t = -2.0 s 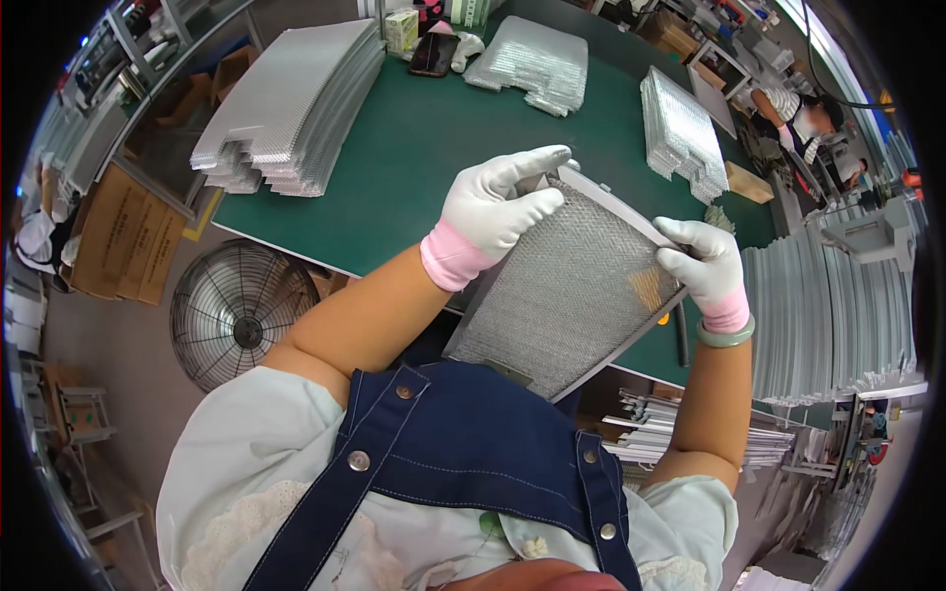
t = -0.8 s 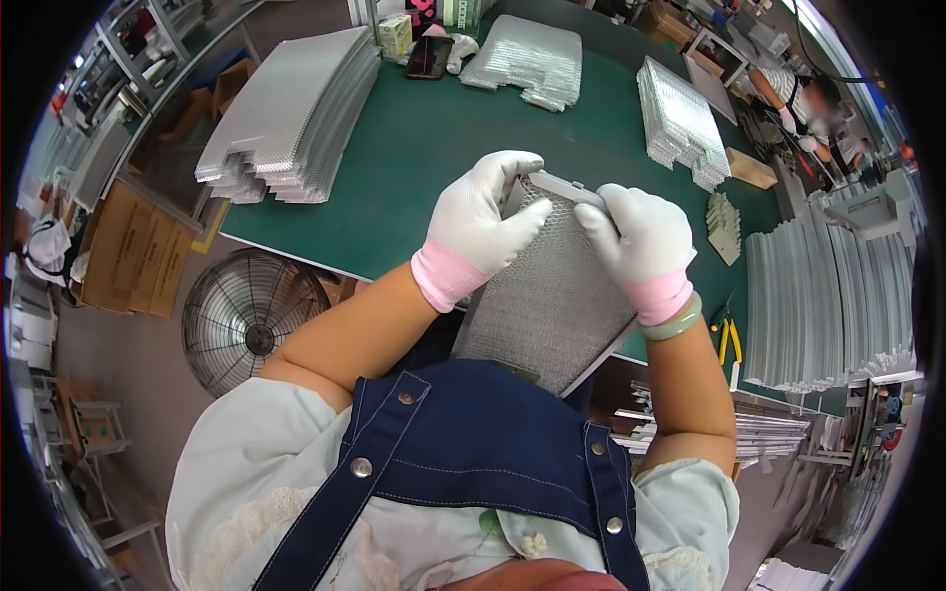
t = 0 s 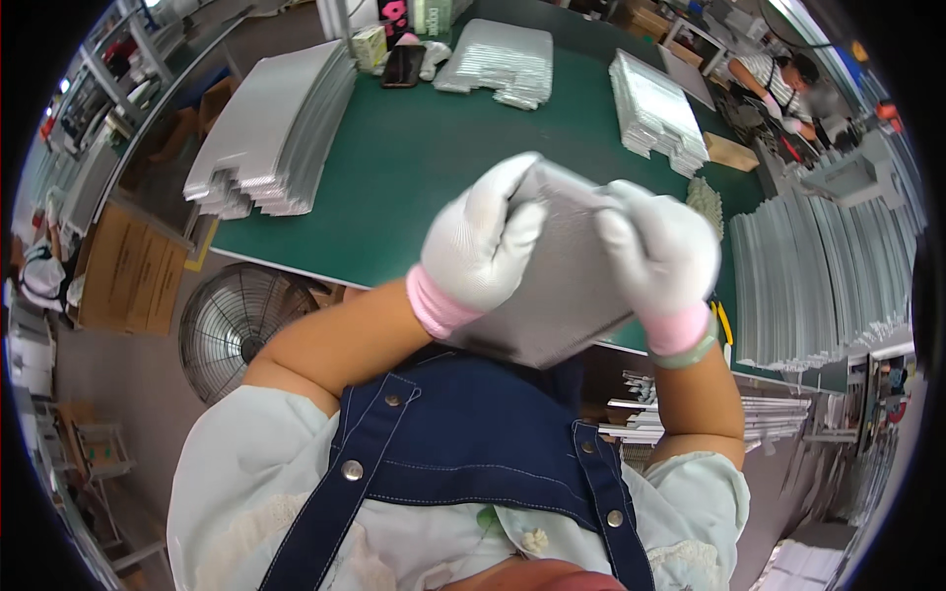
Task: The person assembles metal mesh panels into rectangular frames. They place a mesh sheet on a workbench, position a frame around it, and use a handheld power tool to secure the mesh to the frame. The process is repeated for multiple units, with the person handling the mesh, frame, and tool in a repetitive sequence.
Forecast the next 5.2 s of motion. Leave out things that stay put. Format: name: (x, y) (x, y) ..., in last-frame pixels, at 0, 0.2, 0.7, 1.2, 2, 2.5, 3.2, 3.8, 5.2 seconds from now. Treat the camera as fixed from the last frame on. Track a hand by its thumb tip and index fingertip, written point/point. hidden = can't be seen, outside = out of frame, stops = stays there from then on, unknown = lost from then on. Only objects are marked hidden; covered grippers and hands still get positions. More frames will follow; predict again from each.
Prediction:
aluminium-framed mesh filter panel: (554, 269) (400, 109) (560, 165) (567, 153) (597, 158) (598, 155) (610, 169) stops
small mallet with black handle: hidden hidden (661, 245) (710, 236) (670, 260) (681, 290) stops
orange power screwdriver with gray screw feeder: (857, 163) (857, 163) (857, 163) (857, 163) (857, 163) (849, 125) (858, 240) (810, 202) (783, 203)
left hand: (548, 219)/(538, 164) (684, 222)/(726, 150) (633, 275)/(625, 238) (633, 275)/(629, 226) (646, 291)/(637, 240) (654, 285)/(669, 241) (684, 276)/(693, 247) (687, 277)/(695, 246) (687, 270)/(681, 244)
right hand: (604, 217)/(621, 194) (725, 247)/(720, 213) (647, 260)/(659, 245) (712, 258)/(713, 234) (677, 267)/(679, 249) unknown

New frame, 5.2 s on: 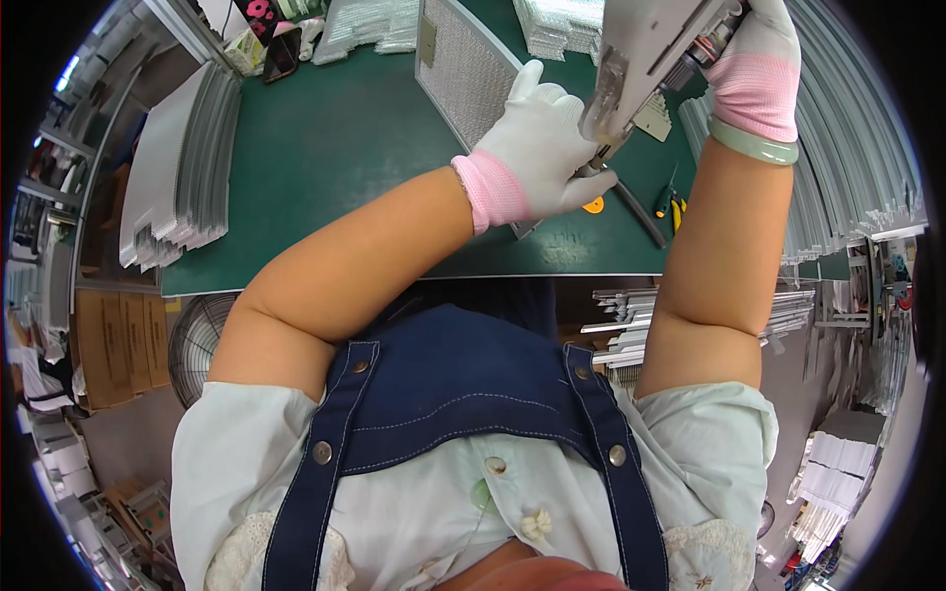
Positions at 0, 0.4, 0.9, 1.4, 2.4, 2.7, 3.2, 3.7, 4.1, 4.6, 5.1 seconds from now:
aluminium-framed mesh filter panel: (476, 92) (482, 88) (424, 163) (421, 195) (577, 323) (582, 334) (590, 311) (574, 276) stops
orange power screwdriver with gray screw feeder: (668, 44) (682, 55) (759, 60) (757, 106) (735, 161) (662, 179) (698, 179) (739, 130) (760, 100) (760, 112) (731, 113)
left hand: (609, 177)/(594, 147) (613, 183)/(609, 146) (513, 261)/(523, 233) (393, 125)/(380, 99) (495, 311)/(498, 291) (507, 334)/(515, 322) (528, 307)/(527, 294) (556, 241)/(540, 227) (551, 242)/(533, 230) (552, 237)/(533, 225) (558, 244)/(534, 228)

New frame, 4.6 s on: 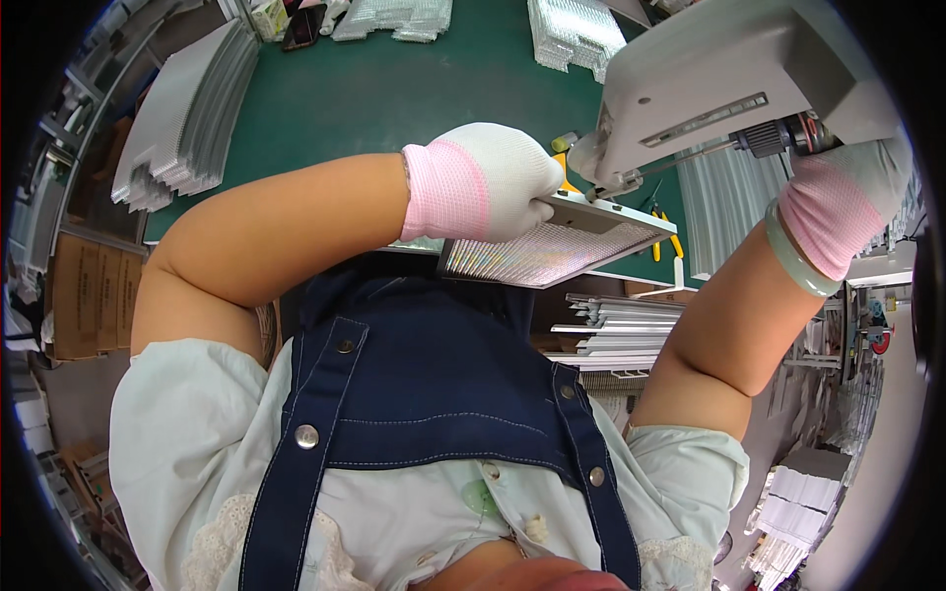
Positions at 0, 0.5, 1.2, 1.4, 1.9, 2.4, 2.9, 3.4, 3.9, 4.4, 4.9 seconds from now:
aluminium-framed mesh filter panel: (551, 244) (551, 247) (552, 251) (548, 252) (547, 244) (425, 189) outside hidden hidden hidden hidden
orange power screwdriver with gray screw feeder: (732, 98) (714, 104) (672, 94) (678, 93) (649, 47) (705, 56) (755, 18) (805, 48) stops
fine notched metal mesh sheet: (167, 103) (167, 103) (167, 103) (167, 103) (167, 103) (167, 103) (167, 103) (167, 103) (167, 103) (139, 114) (140, 108)
left hand: (538, 211)/(521, 200) (543, 218)/(522, 204) (543, 224)/(519, 205) (543, 224)/(518, 207) (534, 213)/(527, 193) (290, 207)/(307, 177) (231, 128)/(222, 83) (463, 207)/(483, 156) (305, 165)/(301, 132) (117, 151)/(105, 152) (176, 93)/(159, 94)

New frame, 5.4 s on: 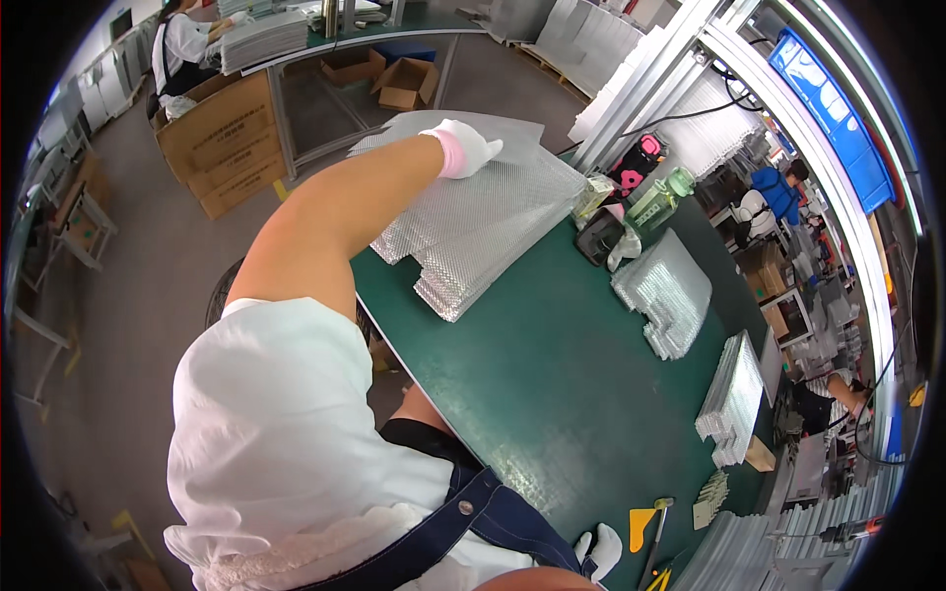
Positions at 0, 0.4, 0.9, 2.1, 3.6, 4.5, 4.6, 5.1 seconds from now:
fine notched metal mesh sheet: (461, 140) (463, 58) (474, 163) (586, 416) (556, 420) stops
coarse notched metal mesh sheet: (667, 290) (667, 290) (667, 290) (667, 290) (657, 284) (733, 265) (726, 290) (597, 443)
left hand: (483, 166)/(477, 150) (517, 136)/(519, 125) (471, 151)/(447, 125) (543, 454)/(556, 438) (629, 254)/(627, 249) (696, 246)/(699, 229) (697, 276)/(696, 252) (558, 454)/(562, 411)
right hand: (587, 537)/(602, 526) (584, 534)/(599, 524) (586, 534)/(601, 526) (574, 506)/(598, 487) (688, 397)/(700, 388) (739, 328)/(748, 321) (733, 358)/(744, 345) (589, 498)/(625, 488)

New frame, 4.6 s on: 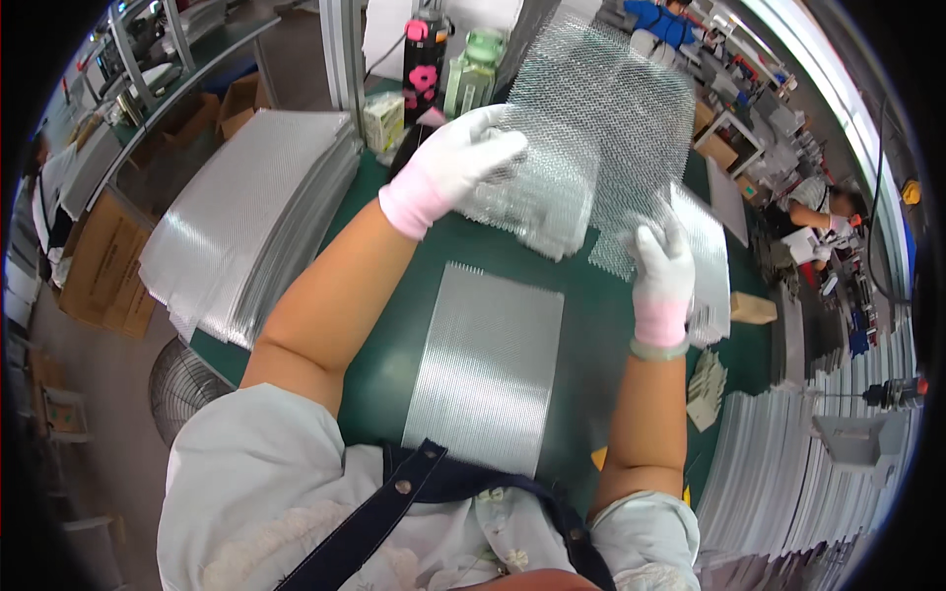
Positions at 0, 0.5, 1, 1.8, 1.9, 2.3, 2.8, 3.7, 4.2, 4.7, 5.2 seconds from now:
coarse notched metal mesh sheet: (591, 140) (498, 404) (485, 387) (494, 375) (522, 366) (523, 371) (527, 370) (527, 370) (527, 370) (527, 370) hidden
shiny notched metal mesh sheet: (704, 254) (704, 254) (704, 254) (704, 254) (704, 254) (704, 254) (698, 243) (694, 244) (736, 156) (573, 346) (525, 371)
left hand: (513, 147)/(511, 115) (440, 442)/(419, 394) (432, 421)/(407, 384) (439, 415)/(446, 374) (462, 408)/(478, 369) (462, 411)/(493, 375) (460, 419)/(495, 382) (466, 418)/(501, 382) (483, 414)/(512, 373) (496, 457)/(494, 412) (479, 414)/(450, 369)
right hand: (641, 228)/(656, 202) (521, 466)/(569, 436) (511, 452)/(555, 426) (520, 450)/(563, 423) (534, 447)/(578, 423) (573, 412)/(577, 395) (685, 265)/(703, 266) (702, 265)/(725, 273) (767, 313)/(790, 302) (623, 458)/(664, 417) (541, 453)/(580, 434)

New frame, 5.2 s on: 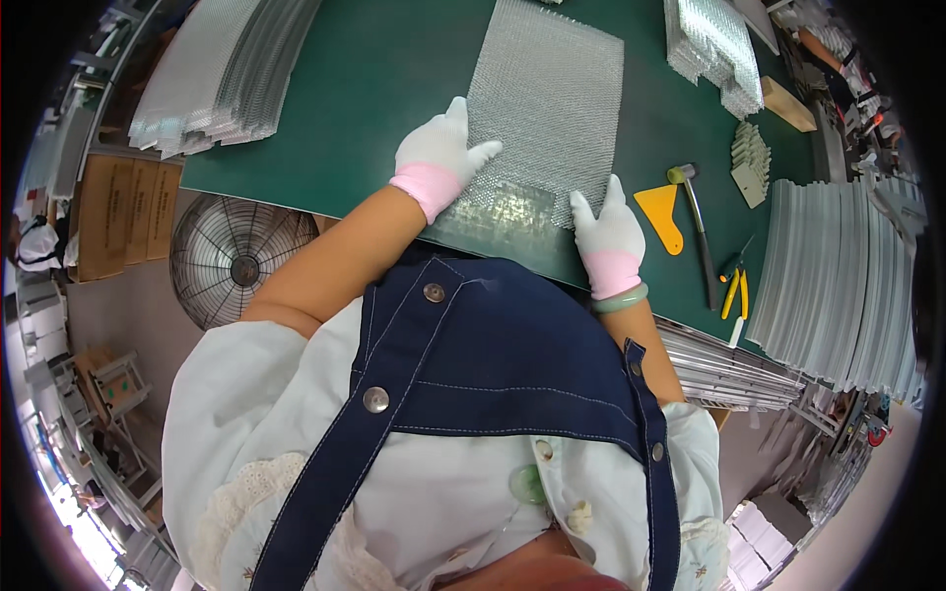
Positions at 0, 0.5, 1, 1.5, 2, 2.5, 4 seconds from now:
shiny notched metal mesh sheet: (544, 115) (544, 117) (541, 117) (533, 113) (527, 154) stops
small gray-green latch plate: hidden hidden hidden hidden (725, 191) (598, 304) (505, 271)
left hand: (496, 148)/(457, 110) (496, 150)/(451, 121) (492, 170)/(451, 123) (481, 227)/(484, 206) (476, 249)/(463, 249) (470, 265)/(460, 289) (481, 270)/(480, 271)
right hand: (576, 196)/(617, 179) (572, 200)/(618, 178) (570, 205)/(615, 174) (544, 241)/(559, 231) (728, 212)/(739, 203) (600, 315)/(599, 283) (551, 267)/(532, 259)

